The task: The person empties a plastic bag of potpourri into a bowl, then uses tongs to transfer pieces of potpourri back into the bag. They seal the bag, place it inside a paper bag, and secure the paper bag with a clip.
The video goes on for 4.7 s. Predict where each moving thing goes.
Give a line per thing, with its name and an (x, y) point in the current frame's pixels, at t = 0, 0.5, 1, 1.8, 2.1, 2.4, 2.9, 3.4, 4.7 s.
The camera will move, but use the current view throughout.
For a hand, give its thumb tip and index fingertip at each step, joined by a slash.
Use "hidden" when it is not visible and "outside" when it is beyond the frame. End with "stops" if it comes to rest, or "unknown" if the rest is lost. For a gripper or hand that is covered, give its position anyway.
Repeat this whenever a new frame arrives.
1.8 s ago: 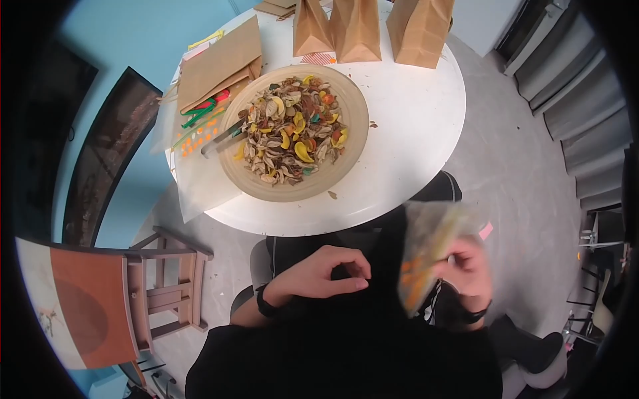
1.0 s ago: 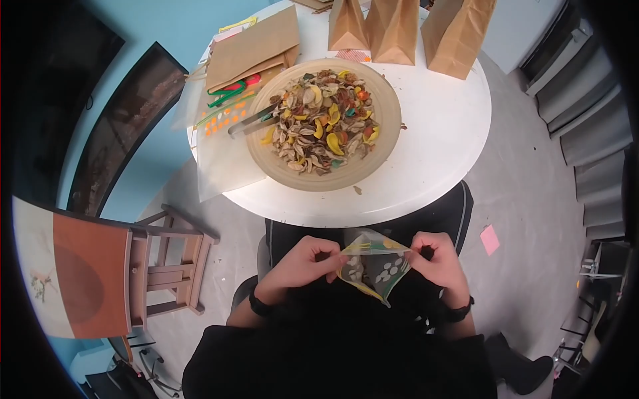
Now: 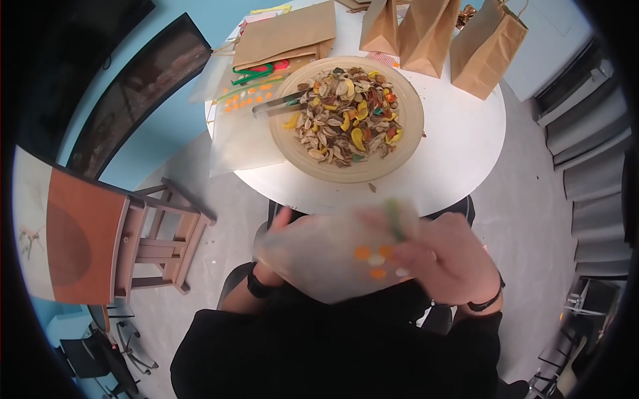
clear zip bag with orange dots: (337, 254) (379, 241) (353, 228) (305, 70) (312, 61) (321, 54) (322, 46) (306, 39) (287, 31)
left hand: (288, 207)/(335, 215) (317, 216)/(328, 208) (286, 187)/(301, 183) (255, 12)/(269, 35) outside/(288, 14) outside outside outside outside
right hand: (391, 257)/(371, 228) (465, 224)/(436, 192) (400, 253)/(398, 202) (419, 82)/(408, 76) (411, 82)/(397, 76) (408, 82)/(396, 77) (405, 83)/(395, 78) (385, 88)/(379, 80) (374, 59)/(366, 65)

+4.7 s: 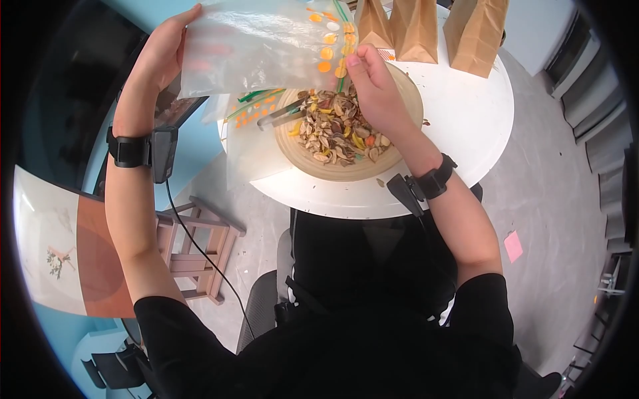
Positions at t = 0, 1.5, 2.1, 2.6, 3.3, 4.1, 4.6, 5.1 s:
clear zip bag with orange dots: (268, 48) (296, 103) (277, 204) (230, 145) (258, 141) stops
folded brown paper bag: (272, 51) (272, 51) (272, 51) (272, 51) (272, 51) (284, 40) (318, 22) (319, 35)
left hand: (202, 9)/(219, 23) (199, 66)/(221, 74) (239, 222)/(241, 222) (219, 174)/(222, 164) (214, 138)/(204, 133) (233, 56)/(231, 60) outside (285, 10)/(270, 17)
right hand: (350, 57)/(345, 64) (380, 44)/(394, 43) (346, 170)/(341, 134) (426, 181)/(421, 166) (434, 181)/(428, 171) (434, 186)/(426, 181) (435, 189)/(427, 184) (438, 193)/(429, 188)

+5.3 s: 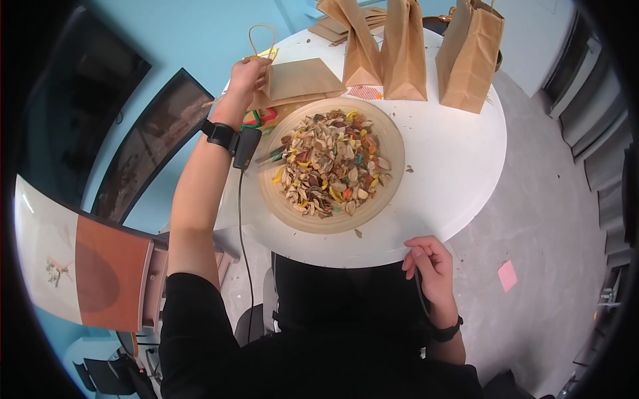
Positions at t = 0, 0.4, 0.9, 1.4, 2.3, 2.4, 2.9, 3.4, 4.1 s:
folded brown paper bag: (298, 82) (283, 89) (280, 88) (268, 72) (318, 50) (318, 50) (321, 52) (316, 53) (304, 56)
left hand: (269, 58)/(268, 59) (246, 88)/(233, 94) (252, 102)/(242, 118) (244, 47)/(243, 49) (273, 28)/(289, 31) (279, 37)/(293, 39) (277, 41)/(236, 50) (282, 36)/(313, 49) (317, 75)/(317, 73)

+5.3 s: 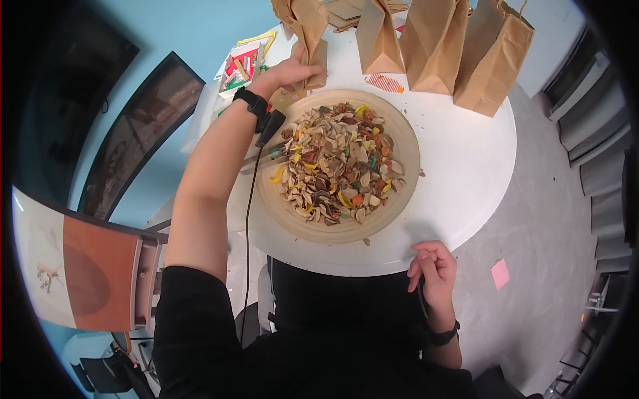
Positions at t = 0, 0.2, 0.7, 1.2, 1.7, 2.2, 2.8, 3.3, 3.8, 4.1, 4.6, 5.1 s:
folded brown paper bag: (309, 38) (318, 33) (291, 49) (299, 40) (284, 50) stops
metal tongs: (268, 160) (268, 160) (268, 160) (268, 160) (268, 160) (268, 160) (268, 160) (265, 148) (227, 139) (263, 176) (262, 174) (357, 190)
left hand: (323, 69)/(309, 50) (328, 72)/(312, 52) (293, 46)/(291, 50) (275, 35)/(279, 37) (211, 62)/(216, 68) (237, 185)/(227, 158) (217, 209)/(216, 200) (241, 157)/(239, 157) (191, 141)/(186, 127) (226, 190)/(212, 174) (233, 197)/(217, 184) (326, 281)/(305, 272)

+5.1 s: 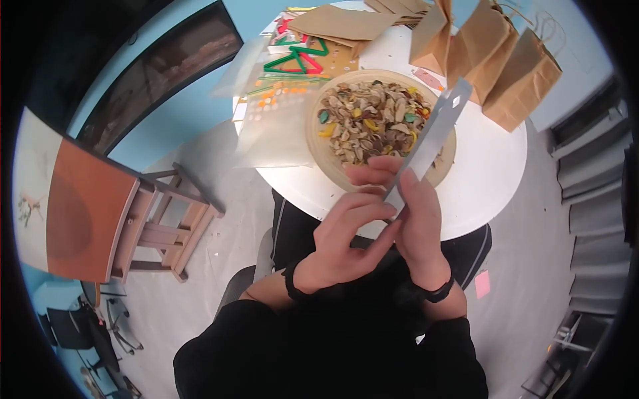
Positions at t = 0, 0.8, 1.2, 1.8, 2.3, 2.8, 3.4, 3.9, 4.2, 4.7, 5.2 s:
clear zip bag with orange dots: (274, 126) (274, 126) (274, 126) (274, 125) (278, 125) (281, 124) (271, 121) (336, 106) (436, 127) (436, 121) (384, 104)
metal tongs: (427, 148) (485, 76) (492, 73) (493, 88) (505, 95) (497, 91) (489, 89) (472, 99) (473, 103) (483, 101) (483, 95)
left hand: (393, 224)/(391, 204) (291, 91)/(289, 82) (291, 98)/(287, 89) (288, 96)/(281, 93) (293, 95)/(283, 95) (291, 82)/(285, 94) (277, 81)/(276, 94) (346, 120)/(345, 105) (418, 126)/(413, 64) (386, 113)/(396, 84) (340, 51)/(322, 38)
right hand: (408, 170)/(375, 156) (488, 108)/(477, 93) (499, 109)/(487, 96) (500, 125)/(490, 111) (508, 131)/(496, 116) (501, 129)/(490, 113) (494, 128)/(485, 111) (454, 144)/(458, 144) (459, 139)/(458, 140) (477, 145)/(476, 137) (506, 141)/(494, 134)

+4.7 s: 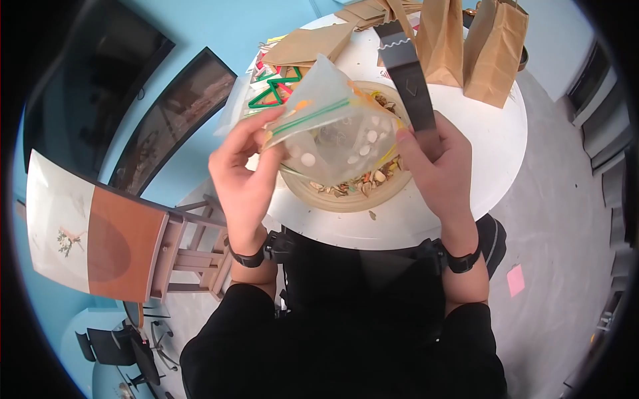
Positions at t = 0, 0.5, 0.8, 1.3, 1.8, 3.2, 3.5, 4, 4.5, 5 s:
clear zip bag with orange dots: (332, 130) (268, 135) (232, 102) (264, 117) (281, 116) (291, 120) (277, 118) (287, 119) stops
metal tongs: (409, 85) (396, 80) (404, 109) (381, 102) (380, 99) (343, 85) (380, 83) (373, 100) (341, 88) (390, 86)
green potpourri leaf: (362, 125) (362, 125) (362, 125) (362, 125) (362, 125) (300, 108) hidden hidden hidden hidden
left hand: (277, 140)/(278, 113) (206, 118)/(202, 109) (203, 87)/(200, 88) (242, 97)/(242, 101) (261, 98)/(262, 95) (274, 103)/(278, 98) (255, 100)/(258, 98) (271, 103)/(272, 100) (275, 101)/(277, 97) (275, 102)/(277, 102)
right hand: (398, 138)/(403, 128) (419, 123)/(419, 119) (419, 124)/(426, 115) (393, 109)/(401, 94) (378, 104)/(381, 88) (350, 53)/(352, 63) (384, 58)/(386, 67) (369, 91)/(371, 91) (345, 66)/(350, 71) (388, 66)/(393, 74)

